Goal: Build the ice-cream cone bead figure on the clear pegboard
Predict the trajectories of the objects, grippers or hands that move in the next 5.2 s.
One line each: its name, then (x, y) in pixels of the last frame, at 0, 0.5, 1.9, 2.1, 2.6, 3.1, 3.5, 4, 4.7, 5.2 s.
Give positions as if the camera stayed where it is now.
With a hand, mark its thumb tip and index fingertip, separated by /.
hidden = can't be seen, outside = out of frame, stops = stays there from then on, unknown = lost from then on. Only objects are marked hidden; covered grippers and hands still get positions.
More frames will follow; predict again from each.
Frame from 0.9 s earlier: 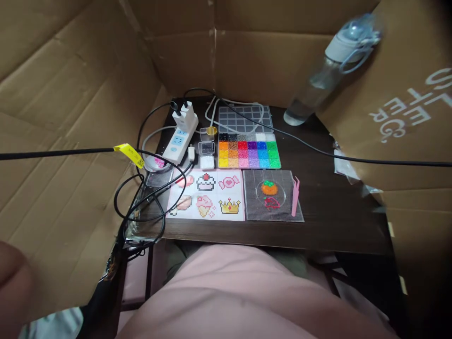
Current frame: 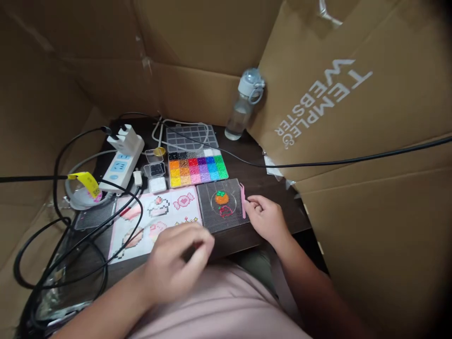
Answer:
pink tweezers: (243, 201) (250, 191) (235, 204) (236, 204) (235, 204) (234, 202) (234, 200) (234, 198) (252, 214) (249, 216)
left hand: (207, 242)/(205, 247) (209, 209)/(206, 210) (200, 204)/(200, 206) (200, 204)/(200, 206) (200, 202)/(200, 207) (200, 201)/(199, 207) (199, 202)/(199, 208) (204, 194)/(202, 200) (204, 198)/(206, 199) (205, 198)/(205, 199)
right hand: (246, 199)/(246, 203) (247, 191)/(246, 197) (226, 203)/(219, 201) (226, 201)/(219, 202) (224, 202)/(218, 203) (225, 199)/(219, 201) (226, 196)/(220, 198) (227, 194)/(221, 198) (245, 211)/(237, 211) (241, 214)/(235, 218)

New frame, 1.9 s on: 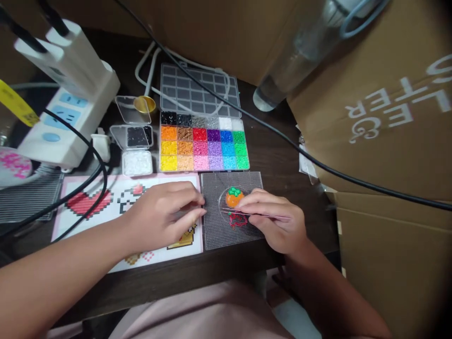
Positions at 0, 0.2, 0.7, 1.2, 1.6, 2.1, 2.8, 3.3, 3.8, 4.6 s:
pink tweezers: (256, 215) (256, 213) (254, 214) (254, 211) (256, 209) (256, 206) (280, 236) (272, 235) stops
left hand: (203, 208)/(202, 209) (203, 208)/(202, 209) (203, 206)/(201, 210) (203, 204)/(200, 211) (201, 204)/(199, 212) (212, 193)/(205, 199) (209, 197)/(210, 195) (210, 197)/(209, 195) (212, 196)/(207, 200) (139, 189)/(21, 177)
right hand: (247, 217)/(236, 213) (246, 212)/(236, 213) (243, 214)/(233, 214) (245, 210)/(235, 212) (250, 207)/(240, 209) (255, 206)/(240, 209) (277, 238)/(266, 237) (267, 238)/(257, 242) (263, 234)/(253, 239) (263, 234)/(254, 237)

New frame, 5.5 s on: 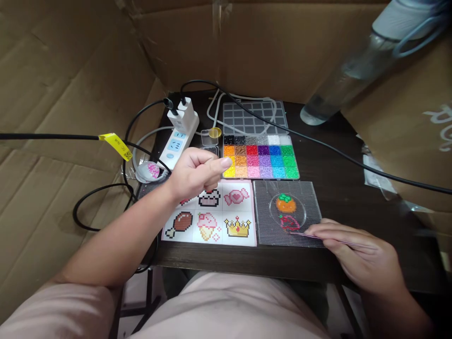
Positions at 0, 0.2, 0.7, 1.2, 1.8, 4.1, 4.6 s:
left hand: (234, 162)/(200, 181) (245, 178)/(209, 189) (251, 194)/(222, 192) stops

